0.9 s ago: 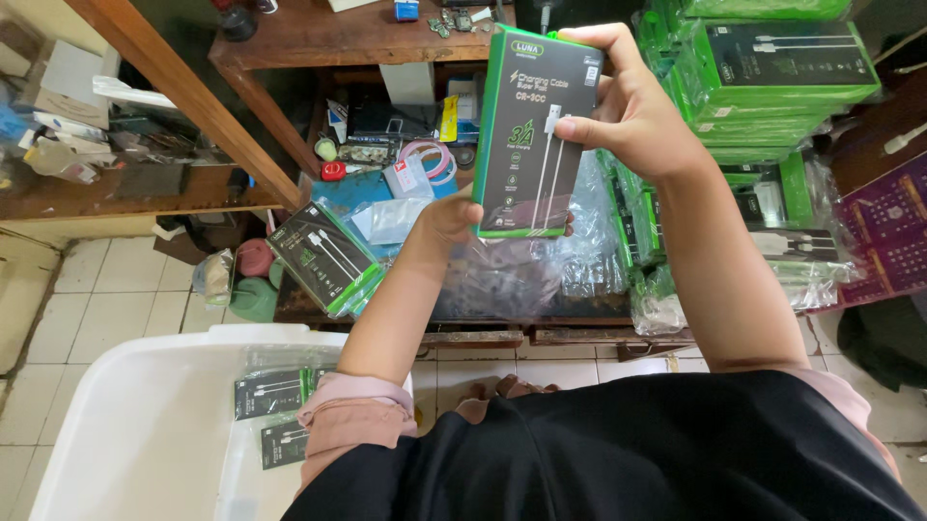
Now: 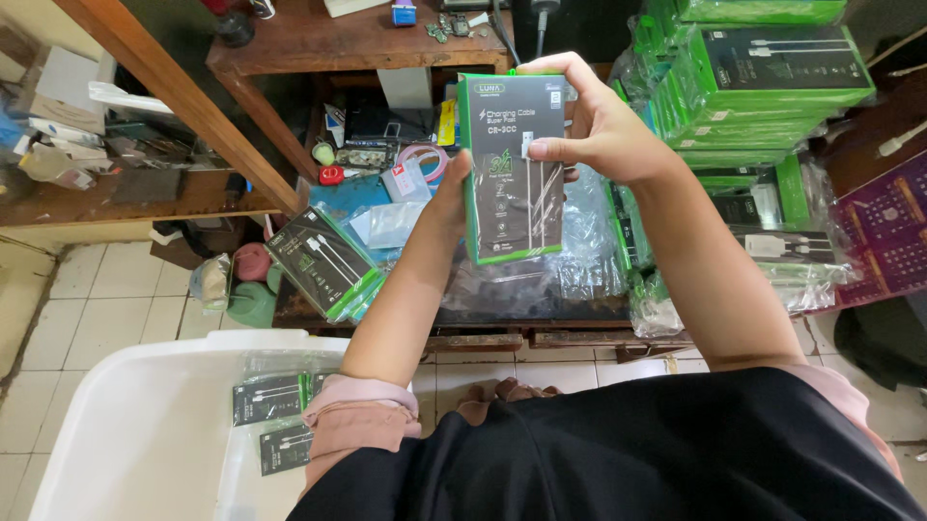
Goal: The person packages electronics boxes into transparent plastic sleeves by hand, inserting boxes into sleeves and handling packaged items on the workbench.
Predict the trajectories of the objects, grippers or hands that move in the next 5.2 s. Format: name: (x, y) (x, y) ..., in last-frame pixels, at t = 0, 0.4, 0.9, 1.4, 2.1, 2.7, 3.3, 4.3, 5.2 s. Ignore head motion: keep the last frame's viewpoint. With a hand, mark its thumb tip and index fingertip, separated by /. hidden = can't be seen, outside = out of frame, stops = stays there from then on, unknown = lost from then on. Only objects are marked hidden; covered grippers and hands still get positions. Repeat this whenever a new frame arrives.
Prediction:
green and black charging cable box: (514, 166) (513, 149) (517, 154) (512, 166) (507, 179) (506, 173) (495, 223) (522, 232) (506, 241)
transparent plastic sleeve: (510, 232) (508, 224) (511, 198) (508, 195) (508, 163) (509, 143) (500, 187) (528, 174) (513, 197)
left hand: (462, 148)/(548, 134) (466, 197)/(548, 160) (465, 192)/(554, 161) (457, 227)/(553, 177) (461, 233)/(547, 197) (450, 207)/(539, 167) (465, 195)/(542, 157) (522, 249)/(521, 223) (494, 166)/(508, 170)
right hand: (529, 154)/(527, 77) (542, 132)/(546, 58) (543, 108)/(544, 66) (546, 124)/(547, 79) (550, 115)/(550, 99) (553, 130)/(548, 95) (534, 180)/(523, 148) (561, 139)/(570, 126) (557, 172)/(558, 161)

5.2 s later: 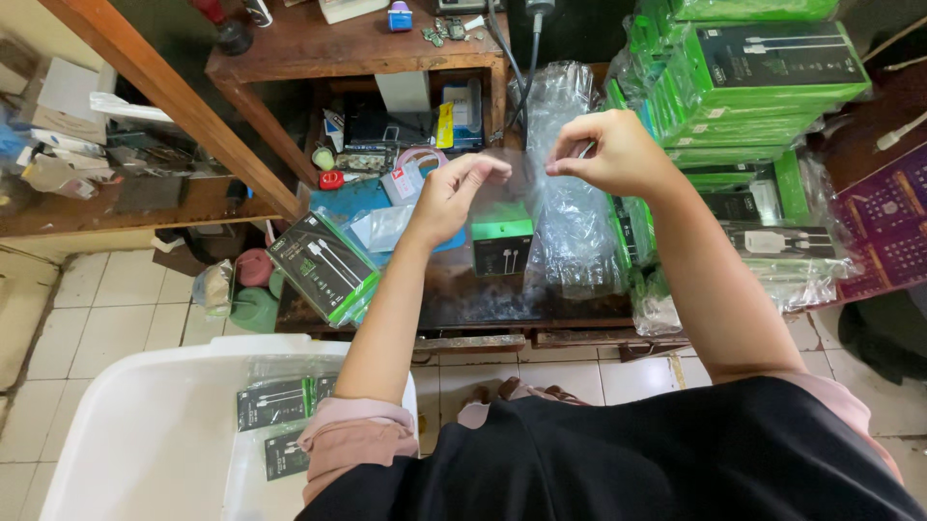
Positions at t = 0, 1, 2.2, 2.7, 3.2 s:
green and black charging cable box: (503, 243) (497, 245) (302, 261) (293, 280) (303, 265)
transparent plastic sleeve: (507, 200) (495, 204) (303, 267) (296, 285) (306, 273)
left hand: (488, 168)/(503, 172) (504, 259)/(474, 212) (285, 273)/(273, 260) (293, 296)/(263, 288) (394, 245)/(353, 227)
right hand: (552, 172)/(552, 161) (513, 258)/(527, 205) (353, 244)/(370, 273) (343, 262)/(378, 281) (436, 223)/(451, 243)

